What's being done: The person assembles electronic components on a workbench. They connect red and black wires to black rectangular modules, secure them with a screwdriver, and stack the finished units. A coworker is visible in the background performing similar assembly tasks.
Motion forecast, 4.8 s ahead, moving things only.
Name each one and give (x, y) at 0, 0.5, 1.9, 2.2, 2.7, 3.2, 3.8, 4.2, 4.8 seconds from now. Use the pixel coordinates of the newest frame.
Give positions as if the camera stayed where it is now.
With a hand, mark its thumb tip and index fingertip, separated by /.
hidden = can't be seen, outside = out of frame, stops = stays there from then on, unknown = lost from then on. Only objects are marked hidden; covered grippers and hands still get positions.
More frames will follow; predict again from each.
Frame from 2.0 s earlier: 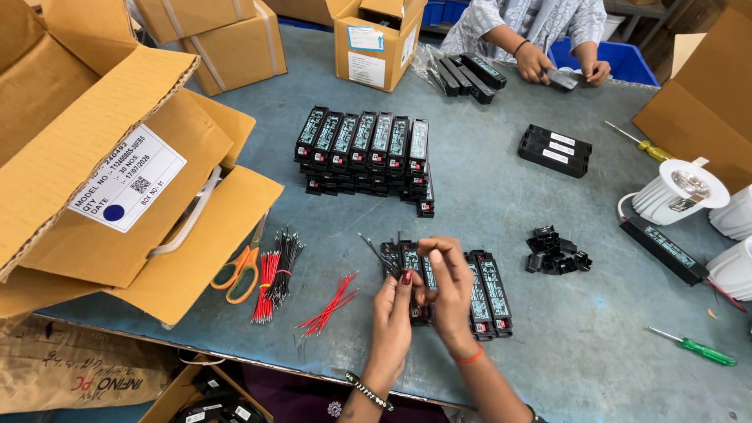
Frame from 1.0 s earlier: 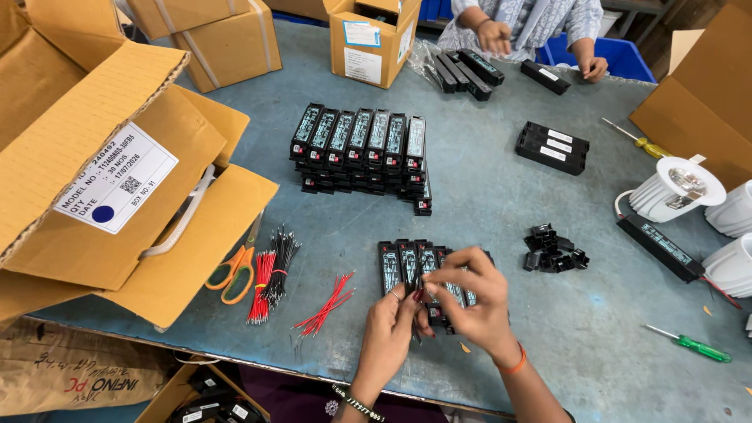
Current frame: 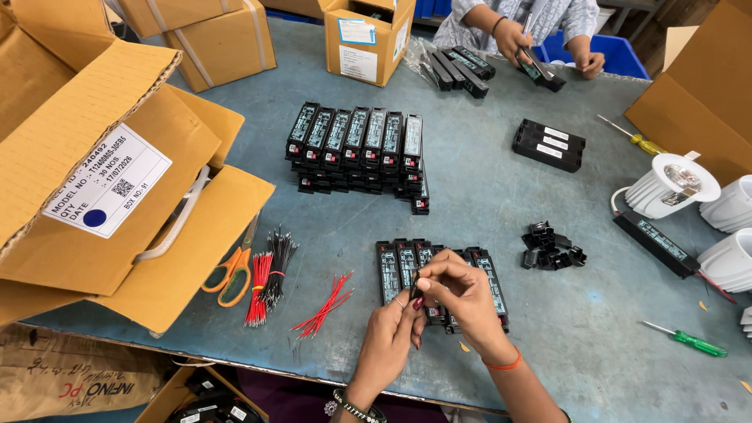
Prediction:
small bunch of black wires: (415, 294) (412, 290) (411, 302) (413, 304) (357, 275) (363, 273) (387, 296) (401, 299) (435, 326)
left hand: (417, 299)/(428, 311) (414, 303)/(428, 314) (411, 305)/(422, 321) (418, 310)/(420, 316) (364, 278)/(373, 286) (364, 284)/(372, 288) (385, 290)/(396, 300) (407, 302)/(422, 311) (447, 332)/(450, 340)
right hand: (421, 282)/(419, 274) (427, 275)/(428, 238) (425, 295)/(412, 269) (423, 300)/(412, 297) (482, 265)/(468, 254) (486, 288)/(490, 266) (439, 326)/(434, 309) (415, 340)/(420, 327) (664, 323)/(678, 310)

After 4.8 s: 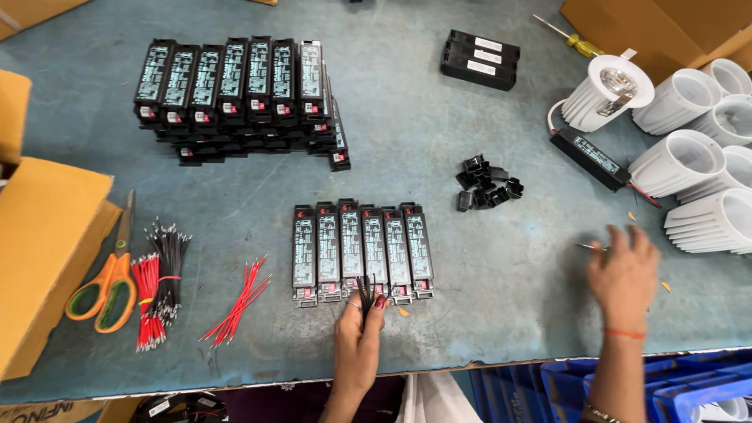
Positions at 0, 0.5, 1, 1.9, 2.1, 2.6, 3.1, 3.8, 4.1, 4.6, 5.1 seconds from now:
small bunch of black wires: (367, 296) (381, 312) (407, 302) (415, 314) (437, 325) (432, 315) (433, 315) (432, 312) stops
green-handled screwdriver: (605, 248) (635, 250) (553, 263) (457, 273) (438, 270) (429, 272) hidden hidden hidden hidden hidden
left hand: (379, 302)/(385, 307) (395, 308)/(392, 312) (416, 301)/(413, 303) (417, 313)/(414, 312) (428, 321)/(425, 309) (423, 316)/(419, 304) (421, 315)/(418, 303) (421, 314)/(418, 301) (420, 312)/(417, 297) stops
right hand: (593, 242)/(606, 227) (634, 263)/(643, 250) (575, 240)/(564, 245) (518, 237)/(500, 277) (487, 230)/(478, 273) (470, 234)/(470, 274) (451, 231)/(464, 272) (453, 239)/(468, 278) (442, 242)/(463, 279) (451, 240)/(470, 277) (450, 238)/(469, 274)

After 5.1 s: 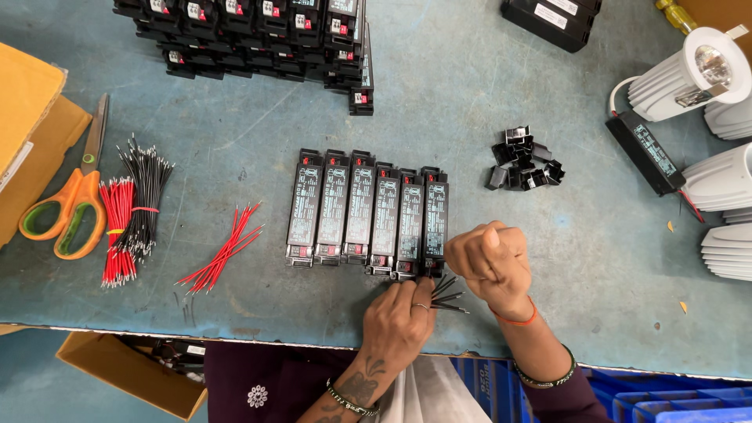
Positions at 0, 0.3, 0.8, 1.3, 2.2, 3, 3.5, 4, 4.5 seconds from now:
small bunch of black wires: (441, 298) (441, 294) (443, 296) (440, 294) (372, 298) (374, 294) (381, 288) (388, 293) (400, 303)
left hand: (430, 293)/(427, 279) (427, 293)/(426, 276) (428, 297)/(429, 276) (428, 295)/(426, 273) (390, 295)/(392, 293) (393, 289)/(393, 298) (394, 284)/(388, 300) (396, 287)/(394, 282) (401, 293)/(397, 284)
right hand: (494, 231)/(501, 275) (487, 228)/(497, 272) (482, 225)/(493, 269) (483, 231)/(495, 273) (489, 232)/(497, 276) (468, 234)/(471, 280) (455, 240)/(466, 284) (450, 244)/(462, 287) (449, 247)/(462, 287)

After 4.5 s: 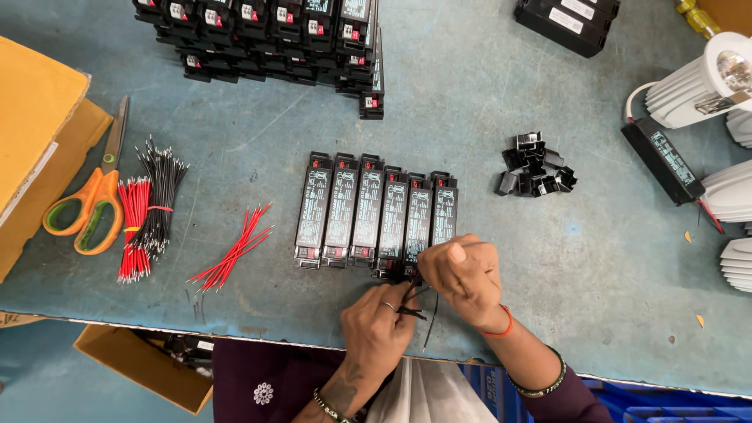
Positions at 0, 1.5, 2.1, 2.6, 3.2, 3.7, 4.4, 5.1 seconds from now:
small bunch of black wires: (408, 303) (294, 269) (364, 298) (372, 285) (393, 295) (387, 286) (288, 255) (310, 282)
left hand: (409, 293)/(405, 284) (304, 276)/(311, 258) (369, 294)/(378, 271) (378, 282)/(372, 286) (398, 282)/(389, 288) (386, 278)/(385, 274) (297, 265)/(299, 253) (337, 273)/(339, 268)
right hand: (458, 249)/(470, 289) (456, 251)/(472, 290) (453, 247)/(467, 290) (434, 232)/(447, 278) (426, 231)/(444, 276) (425, 237)/(443, 279) (421, 236)/(441, 276) (425, 228)/(442, 271)

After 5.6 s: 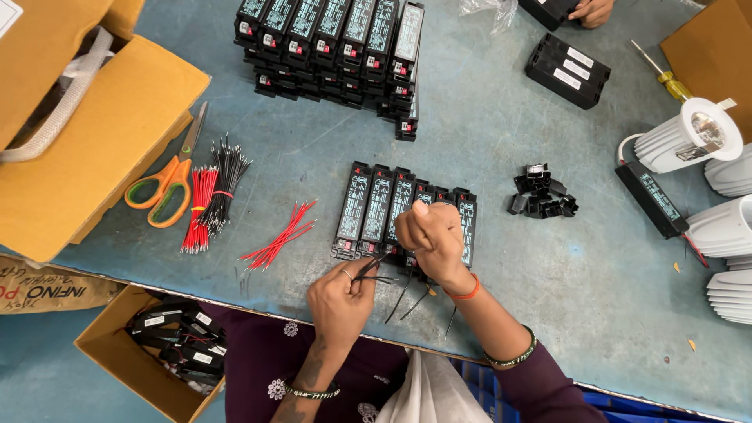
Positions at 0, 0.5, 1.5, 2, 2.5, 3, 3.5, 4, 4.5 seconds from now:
small bunch of black wires: (367, 273) (378, 273) (378, 268) (307, 261) (326, 264) (348, 264) (353, 269) stops
left hand: (372, 267)/(369, 259) (381, 270)/(379, 261) (378, 271)/(381, 254) (322, 255)/(325, 253) (342, 260)/(336, 239) (353, 265)/(353, 264) (357, 268)/(356, 261) stops
right hand: (423, 203)/(437, 246) (419, 205)/(434, 247) (417, 204)/(431, 246) (407, 208)/(427, 245) (397, 203)/(416, 244) (397, 198)/(412, 242) (393, 199)/(407, 242) (386, 202)/(406, 245) (386, 206)/(404, 247)

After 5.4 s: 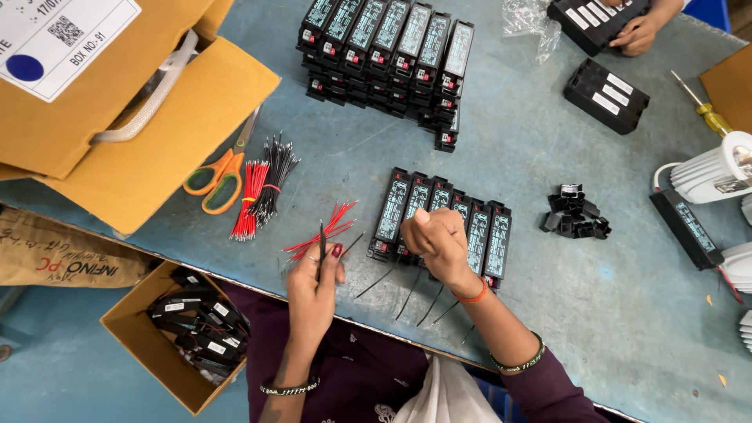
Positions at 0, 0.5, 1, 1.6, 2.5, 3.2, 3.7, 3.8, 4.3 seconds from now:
small bunch of black wires: (322, 253) (356, 272) (357, 269) (370, 266) (353, 270) (296, 202) (311, 183) stops
small loose bunch of red wires: (324, 233) (324, 233) (324, 233) (324, 233) (324, 233) (324, 233) (324, 233) (324, 233) (335, 216)
left hand: (335, 250)/(342, 251) (369, 261)/(367, 258) (370, 261)/(365, 262) (377, 260)/(374, 264) (359, 271)/(360, 266) (291, 209)/(296, 205) (315, 201)/(305, 185) (321, 205)/(312, 193) (324, 225)/(317, 223)
right hand: (424, 211)/(441, 251) (413, 202)/(430, 242) (400, 204)/(418, 242) (401, 206)/(419, 246) (404, 207)/(421, 246) (482, 187)/(478, 233) (649, 162)/(608, 214) (644, 161)/(606, 213) (627, 157)/(592, 210)

